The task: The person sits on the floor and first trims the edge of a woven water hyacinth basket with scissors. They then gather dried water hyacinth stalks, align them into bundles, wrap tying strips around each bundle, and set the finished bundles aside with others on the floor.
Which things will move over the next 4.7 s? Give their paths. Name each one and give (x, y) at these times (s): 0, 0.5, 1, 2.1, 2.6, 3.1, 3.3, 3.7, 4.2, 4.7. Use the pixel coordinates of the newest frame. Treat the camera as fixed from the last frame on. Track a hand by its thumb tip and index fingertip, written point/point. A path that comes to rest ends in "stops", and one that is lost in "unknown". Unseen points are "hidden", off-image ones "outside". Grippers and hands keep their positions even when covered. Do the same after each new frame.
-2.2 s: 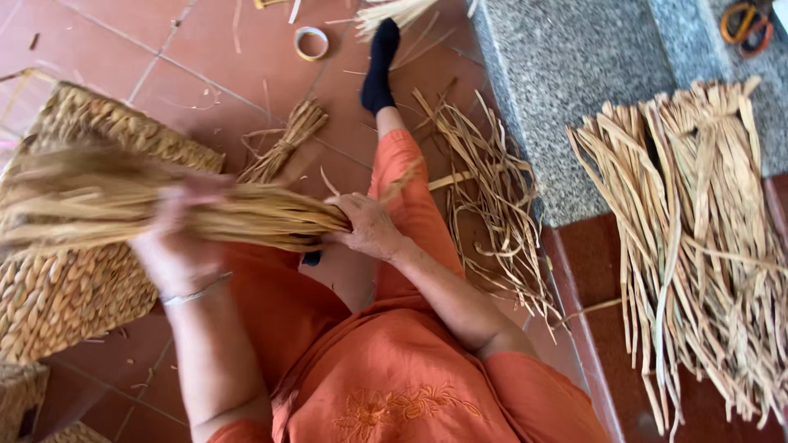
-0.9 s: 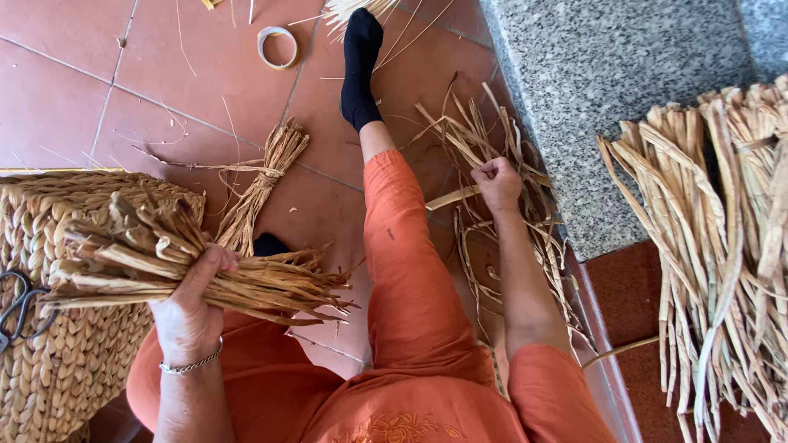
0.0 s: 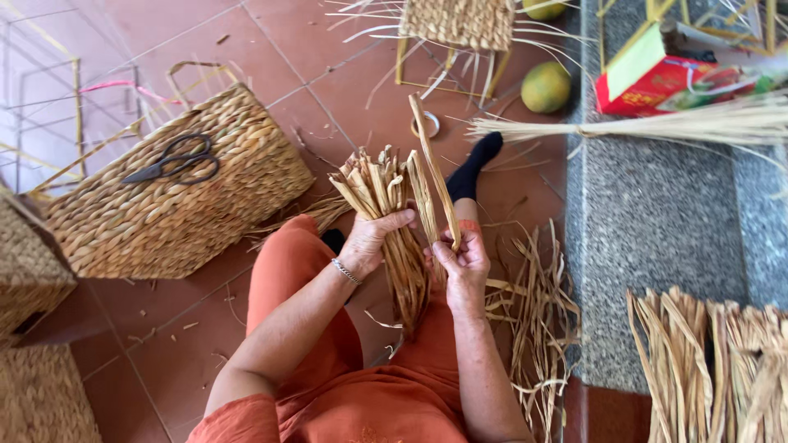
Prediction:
large untied bundle of dried hyacinth stalks: (392, 234) (382, 225) (378, 224) (312, 209) (301, 201) (291, 192) (313, 191) (315, 195) (331, 218) (362, 238)
flat dried hyacinth stalk: (436, 178) (437, 217) (410, 239) hidden hidden hidden hidden hidden hidden hidden
flat dried hyacinth stalk: hidden hidden hidden hidden hidden hidden hidden hidden (504, 325) (403, 227)
left hand: (410, 214)/(408, 199) (396, 206)/(392, 186) (383, 204)/(392, 184) (345, 217)/(343, 194) unknown
right hand: (439, 245)/(449, 234) (452, 246)/(449, 238) (422, 267)/(426, 259) (337, 261)/(359, 222) (368, 281)/(378, 260) (486, 273)/(488, 265) (506, 295)/(513, 285) (507, 316)/(518, 303) (503, 328)/(500, 327) (417, 273)/(419, 263)

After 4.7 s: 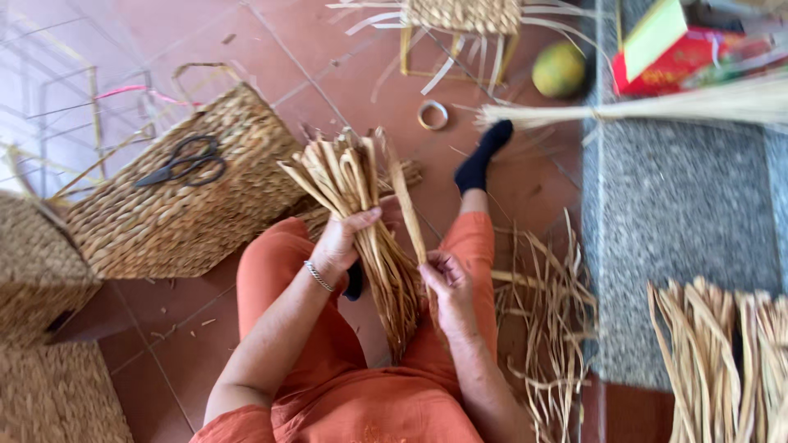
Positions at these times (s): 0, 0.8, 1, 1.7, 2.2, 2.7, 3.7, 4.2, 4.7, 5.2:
large untied bundle of dried hyacinth stalks: (367, 234) (338, 246) (308, 242) (342, 249) (343, 247) (343, 251) (341, 254) (319, 248) (324, 249) (331, 248)
short thin dried stalk: hidden hidden (389, 270) (386, 277) (388, 277) (390, 278) (393, 267) (409, 278) stops
left hand: (377, 211)/(385, 196) (345, 225)/(341, 216) (308, 217)/(301, 208) (358, 232)/(353, 231) (360, 232)/(356, 231) (361, 234)/(357, 233) (358, 236)/(355, 231) (336, 243)/(330, 229) (339, 241)/(334, 229) (352, 243)/(346, 233)
right hand: (425, 267)/(427, 258) (397, 273)/(395, 269) (399, 274)/(403, 270) (399, 284)/(402, 274) (401, 283)/(404, 271) (401, 283)/(404, 273) (412, 277)/(419, 243) (518, 318)/(535, 311) (535, 363)/(545, 354) (540, 333)/(552, 322)

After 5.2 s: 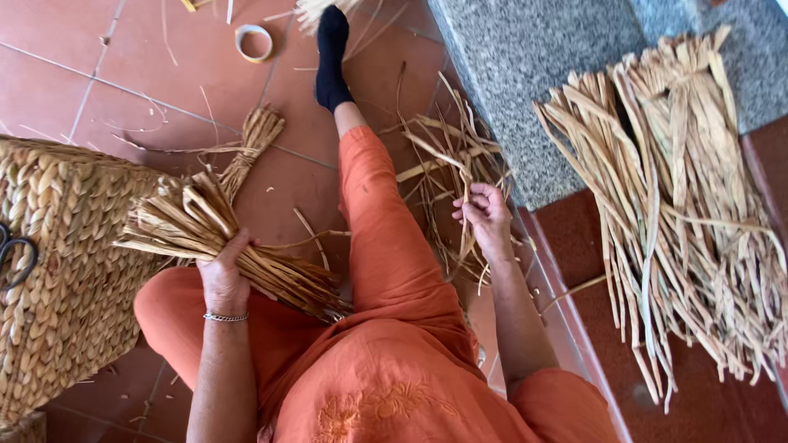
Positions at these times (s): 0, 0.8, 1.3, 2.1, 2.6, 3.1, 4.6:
large untied bundle of dried hyacinth stalks: (228, 250) (262, 238) (102, 302) (135, 288) (155, 278) (159, 276) (221, 304)
loose pile of thin dried stalks: (456, 178) (456, 178) (456, 178) (462, 194) (452, 214) (444, 209) (398, 189)
bent dried hyacinth stalk: (465, 185) (271, 196) hidden hidden hidden hidden hidden
left hand: (245, 232)/(232, 226) (284, 227)/(269, 203) (154, 286)/(134, 265) (119, 273)/(102, 265) (163, 262)/(141, 249) (158, 257)/(146, 248) (217, 286)/(213, 256)
right hand: (467, 204)/(472, 189) (269, 200)/(261, 187) (241, 314)/(221, 253) (427, 186)/(461, 158) (417, 225)/(435, 188) (425, 216)/(442, 179) (286, 283)/(278, 276)

